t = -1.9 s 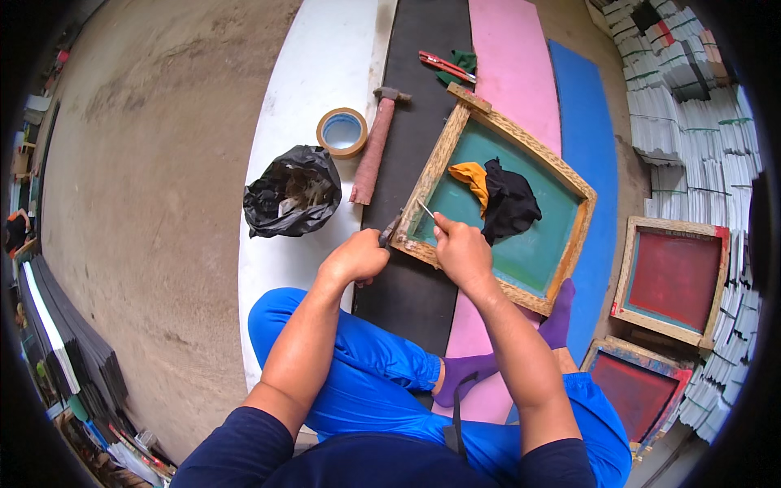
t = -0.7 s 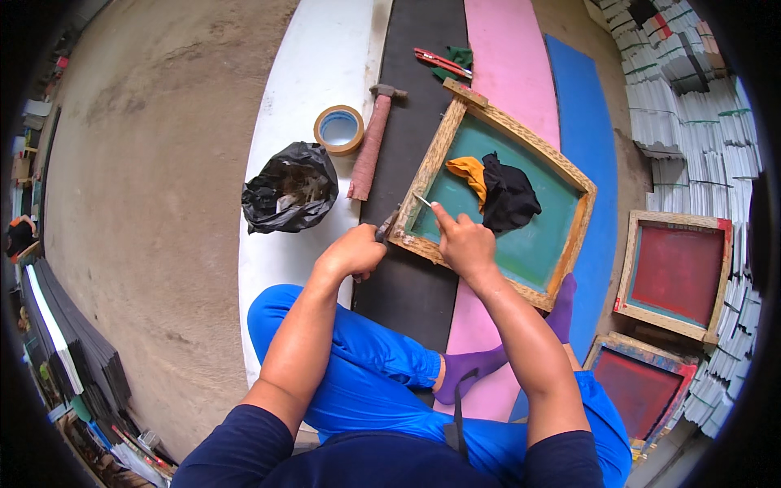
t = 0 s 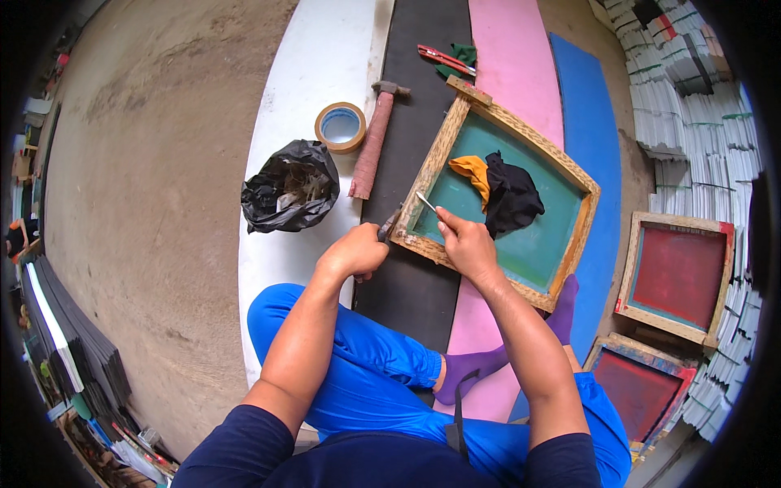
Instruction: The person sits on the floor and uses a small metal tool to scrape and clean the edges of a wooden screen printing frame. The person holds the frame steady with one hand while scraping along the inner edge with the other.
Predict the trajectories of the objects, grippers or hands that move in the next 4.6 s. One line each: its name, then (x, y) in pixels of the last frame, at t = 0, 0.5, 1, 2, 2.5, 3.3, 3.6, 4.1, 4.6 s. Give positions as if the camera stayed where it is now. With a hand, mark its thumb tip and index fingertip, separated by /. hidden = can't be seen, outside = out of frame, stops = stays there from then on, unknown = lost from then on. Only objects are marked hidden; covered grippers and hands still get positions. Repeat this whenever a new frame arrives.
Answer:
red-handled screwdriver: (434, 210) (436, 211) (441, 218) (460, 236) (446, 231) (435, 200) (447, 186) (427, 225) (438, 238)
dark metal pliers: (386, 228) (388, 227) (384, 224) (391, 229) (377, 225) (367, 220) (364, 232) (359, 249) (358, 255)
left hand: (378, 252)/(377, 251) (380, 250)/(379, 250) (379, 246)/(377, 246) (385, 245)/(383, 249) (376, 242)/(372, 231) (379, 243)/(379, 241) (372, 224)/(363, 213) (364, 265)/(355, 246) (369, 265)/(365, 250)
right hand: (443, 224)/(439, 209) (442, 219)/(438, 206) (447, 229)/(452, 219) (457, 247)/(464, 246) (446, 243)/(452, 240) (432, 204)/(436, 211) (443, 194)/(448, 197) (427, 232)/(434, 229) (437, 246)/(441, 241)

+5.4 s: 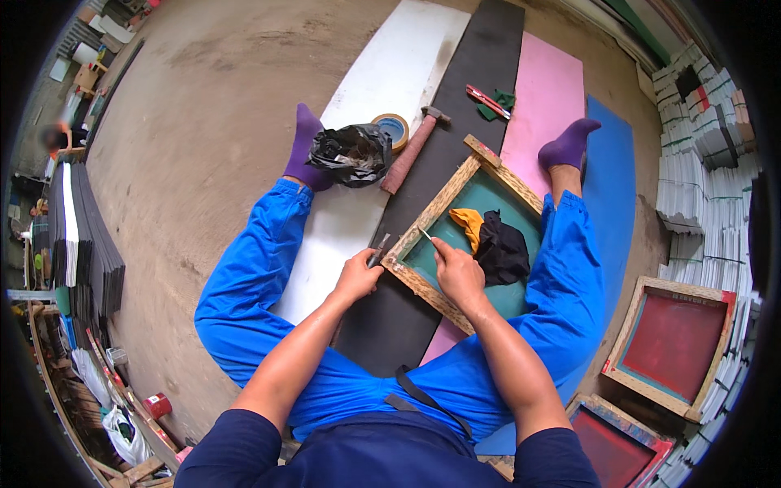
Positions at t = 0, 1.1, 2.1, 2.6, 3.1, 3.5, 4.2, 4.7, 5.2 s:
red-handled screwdriver: (432, 240) (433, 247) (443, 226) (442, 235) (421, 227) (422, 221) (445, 228) (430, 231) (434, 233)
right hand: (439, 255)/(437, 241) (438, 267)/(437, 250) (454, 230)/(449, 225) (445, 239)/(446, 234) (424, 230)/(423, 222) (427, 229)/(432, 229) (433, 236)/(439, 228) (421, 232)/(429, 235) (424, 237)/(430, 236)

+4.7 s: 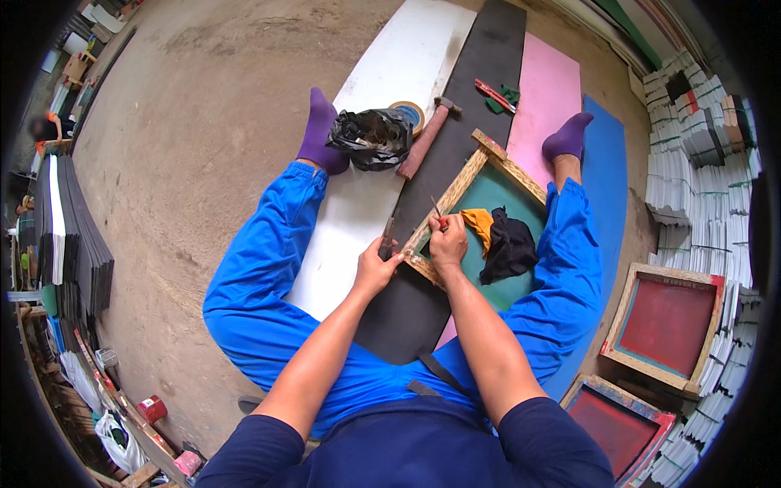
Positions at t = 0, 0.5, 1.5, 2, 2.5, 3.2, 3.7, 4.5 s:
red-handled screwdriver: (441, 217) (446, 219) (412, 259) (434, 241) (415, 240) (437, 234) (430, 226) (433, 225)
right hand: (432, 218)/(439, 222) (436, 223)/(441, 222) (418, 264)/(419, 259) (422, 244)/(432, 230) (417, 246)/(422, 241) (418, 233)/(435, 244) (415, 238)/(427, 244) (418, 233)/(440, 235)

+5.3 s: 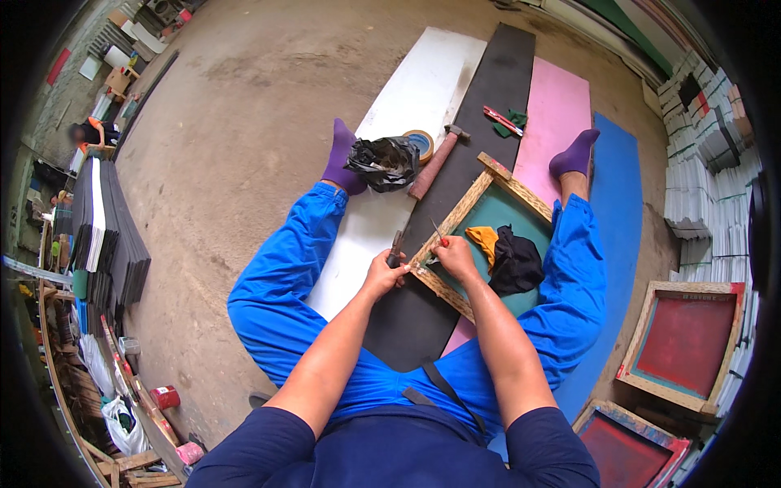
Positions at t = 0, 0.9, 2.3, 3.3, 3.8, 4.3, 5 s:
red-handled screwdriver: (442, 238) (408, 138) (391, 160) (443, 272) (461, 245) stops
dark metal pliers: (394, 253) (349, 186) (348, 189) (399, 275) stops
left hand: (410, 266)/(403, 257) (376, 180)/(358, 189) (371, 185)/(357, 188) (406, 285)/(408, 270) (406, 283)/(409, 269) unknown
right hand: (435, 244)/(440, 249) (401, 145)/(406, 143) (391, 169)/(404, 163) (448, 286)/(450, 273) (464, 256)/(467, 246) (461, 262)/(460, 248) (461, 263)/(460, 248)

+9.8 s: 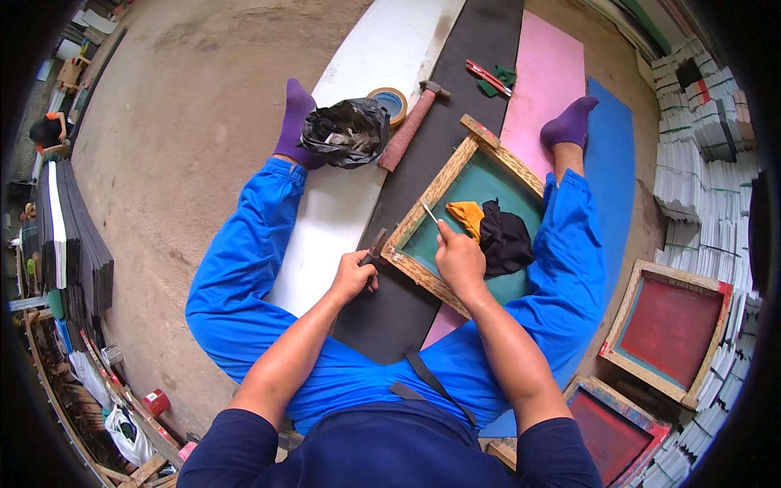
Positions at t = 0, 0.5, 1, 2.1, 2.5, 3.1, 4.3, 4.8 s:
right hand: (441, 241)/(440, 222) (440, 235)/(441, 220) (449, 228)/(443, 219) (445, 231)/(442, 217) (445, 227)/(445, 213) stops

